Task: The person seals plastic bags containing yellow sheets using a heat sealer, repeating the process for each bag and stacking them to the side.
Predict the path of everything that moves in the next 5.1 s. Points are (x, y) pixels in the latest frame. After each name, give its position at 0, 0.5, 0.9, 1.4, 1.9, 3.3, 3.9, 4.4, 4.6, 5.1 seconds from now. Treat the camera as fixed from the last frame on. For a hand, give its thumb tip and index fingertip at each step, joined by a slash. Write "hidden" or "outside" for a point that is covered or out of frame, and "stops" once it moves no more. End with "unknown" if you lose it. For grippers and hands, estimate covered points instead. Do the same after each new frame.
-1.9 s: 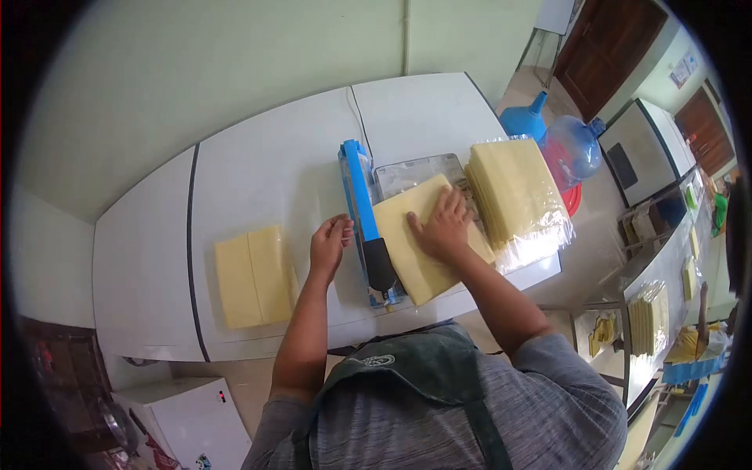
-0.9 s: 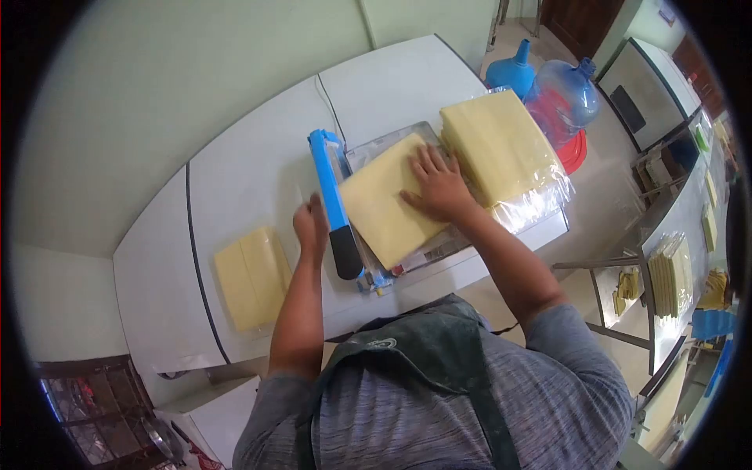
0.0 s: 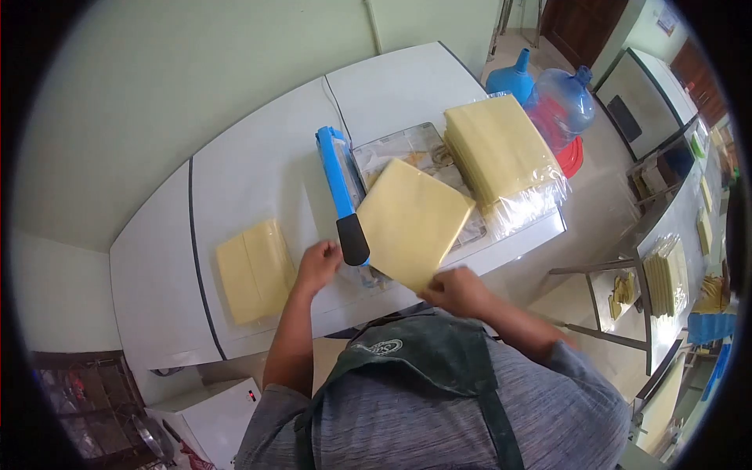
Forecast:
plastic bag of yellow sheets: (414, 224) (401, 201) (395, 192) (399, 190) (402, 189) (415, 182) (415, 182) (410, 203) (413, 253) (263, 291)
left hand: (340, 246)/(339, 258) (330, 185)/(331, 189) (326, 169)/(328, 177) (273, 149)/(274, 139) (395, 186)/(364, 164) (293, 227)/(306, 203) (332, 265)/(356, 238) (411, 268)/(429, 267) (388, 276)/(400, 268) (235, 305)/(239, 292)
right hand: (422, 295)/(433, 293) (407, 183)/(428, 145) unknown

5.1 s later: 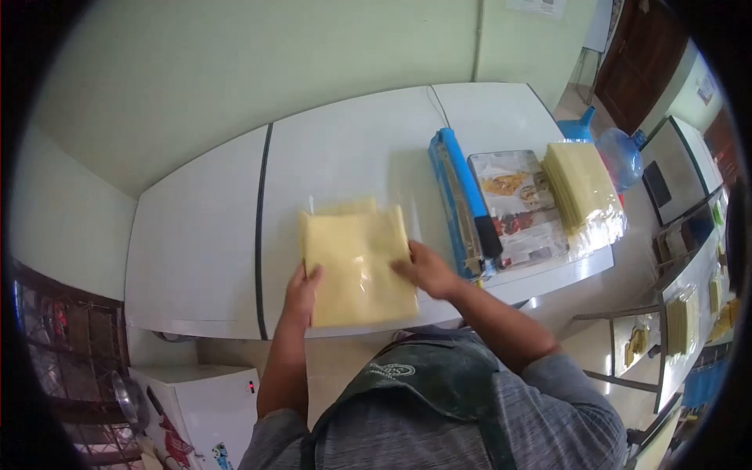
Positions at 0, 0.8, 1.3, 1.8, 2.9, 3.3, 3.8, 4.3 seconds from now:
plastic bag of yellow sheets: (358, 267) (344, 248) stops
plastic bag of yellow sheets: (585, 188) (585, 188) (589, 187) (592, 187) (513, 217) (505, 226) (501, 227) (509, 210)
left hand: (329, 272)/(331, 261) (324, 219)/(314, 195) (346, 203)/(346, 198) (374, 186)/(368, 184) (431, 205)/(433, 204) (454, 196)/(452, 213) (455, 259)/(455, 269) (477, 249)/(469, 257)
right hand: (394, 266)/(395, 253) (386, 294)/(389, 268) (578, 233)/(593, 212) (591, 230)/(593, 227) (502, 191)/(532, 171) (491, 232)/(500, 193) (538, 255)/(550, 265) (540, 259)/(544, 276)

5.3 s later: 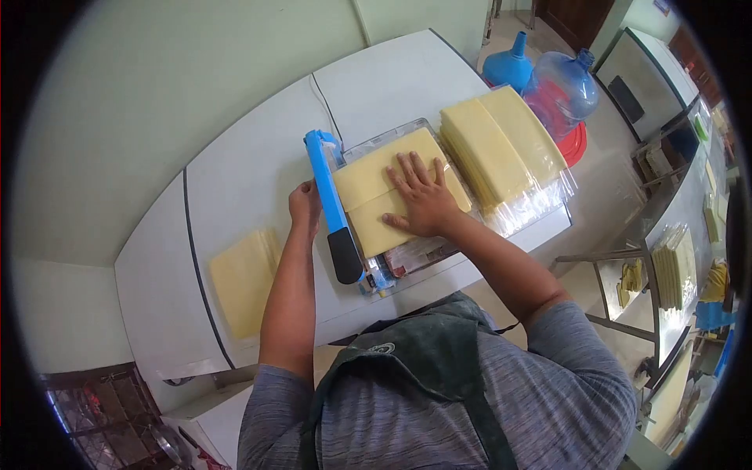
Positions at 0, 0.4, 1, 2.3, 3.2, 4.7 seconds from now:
plastic bag of yellow sheets: (399, 193) (394, 193) (392, 192) (408, 186) (408, 186) (252, 280)
left hand: (315, 177)/(323, 186) (318, 178)/(323, 185) (470, 203)/(442, 165) (296, 257)/(299, 237) (361, 294)/(401, 277) (229, 302)/(220, 292)
right hand: (385, 215)/(393, 165) (393, 195)/(404, 147) (410, 182)/(409, 145) (303, 216)/(304, 179) (307, 216)/(298, 185) (259, 287)/(268, 252)

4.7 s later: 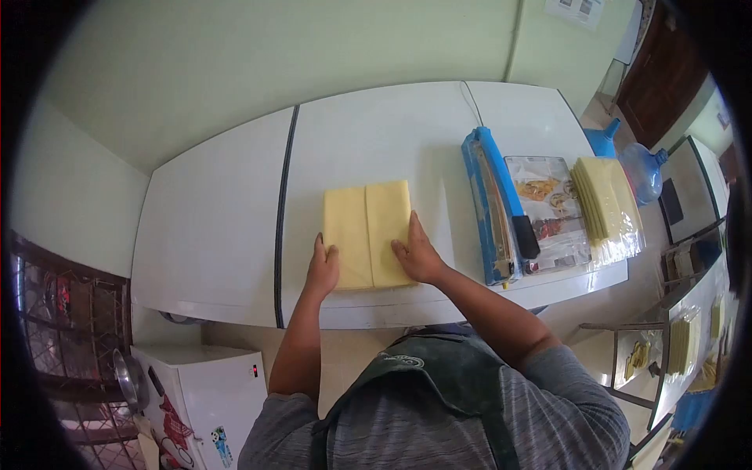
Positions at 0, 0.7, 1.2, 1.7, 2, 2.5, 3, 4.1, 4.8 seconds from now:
plastic bag of yellow sheets: (609, 202) (609, 202) (614, 199) (611, 199) (617, 199) (560, 225) (538, 229) (547, 236) (543, 210)
left hand: (335, 248)/(320, 234) (395, 179)/(390, 180) (402, 167)/(395, 168) (392, 174)/(393, 173) (405, 173)/(403, 169) (481, 205)/(474, 204) (492, 197)/(487, 215) (494, 271)/(488, 282) (477, 182)/(474, 185)
right hand: (393, 241)/(414, 211) (592, 251)/(593, 247) (611, 250)/(616, 244) (626, 243)/(625, 239) (665, 206)/(663, 205) (540, 173)/(548, 144) (526, 227)/(535, 190) (560, 291)/(560, 301) (541, 209)/(550, 178)

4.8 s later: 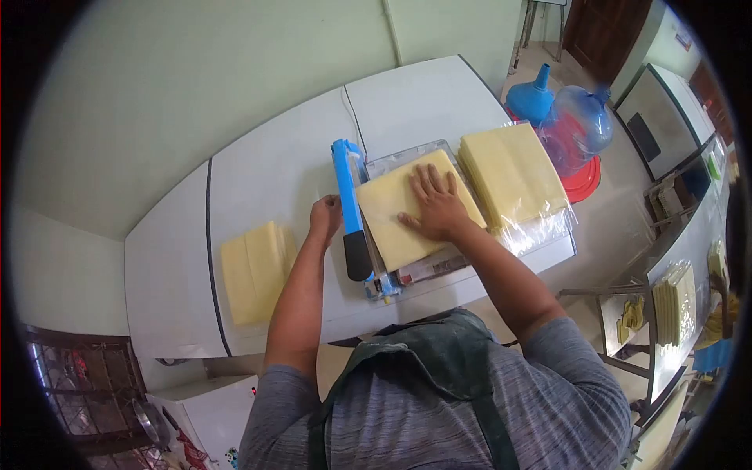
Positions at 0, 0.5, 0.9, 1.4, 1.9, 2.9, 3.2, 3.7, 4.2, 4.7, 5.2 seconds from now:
plastic bag of yellow sheets: (418, 210) (411, 206) (407, 205) (404, 206) (400, 207) (410, 201) (410, 201) (428, 241) (268, 309) (252, 275) (256, 274)
left hand: (343, 199)/(345, 202) (339, 180)/(344, 189) (334, 180)/(334, 186) (436, 203)/(410, 179) (383, 229)/(359, 204) (318, 270)/(345, 255) (405, 280)/(432, 286) (412, 280)/(435, 277) (234, 310)/(235, 295) (222, 278)/(227, 276) (232, 254)/(223, 244)
right hand: (401, 215)/(415, 174) (409, 201)/(427, 161) (408, 199)/(426, 160) (422, 201)/(436, 162) (379, 191)/(399, 156) (326, 222)/(325, 195) (330, 227)/(323, 200) (427, 202)/(439, 200) (289, 303)/(293, 292) (271, 313)/(271, 286) (510, 238)/(515, 227)

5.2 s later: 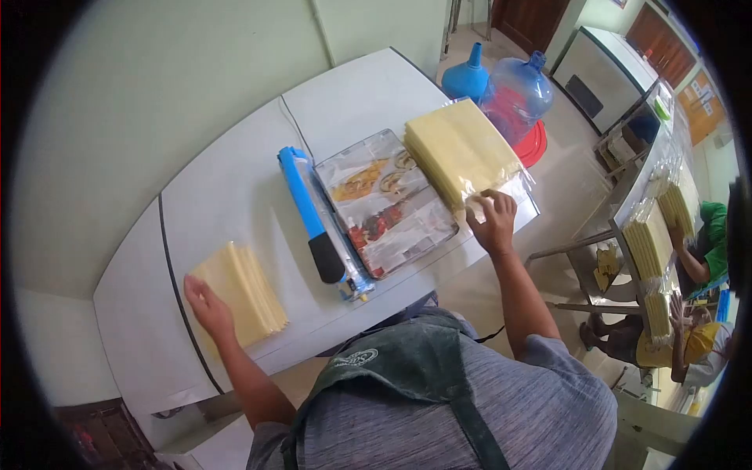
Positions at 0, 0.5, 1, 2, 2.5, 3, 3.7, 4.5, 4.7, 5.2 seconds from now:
plastic bag of yellow sheets: (468, 150) (470, 142) (392, 224) (367, 201) (363, 201) (368, 199) (372, 194) (367, 202) (394, 236) (224, 334)
left hand: (199, 284)/(187, 276) (298, 230)/(310, 217) (280, 228)/(292, 220) (301, 198)/(299, 207) (391, 202)/(370, 158) (341, 222)/(312, 200) (285, 276)/(282, 258) (397, 274)/(420, 274) (381, 275)/(404, 269) (200, 340)/(196, 321)
right hand: (472, 209)/(476, 198) (489, 95)/(489, 100) (362, 202)/(391, 165) unknown

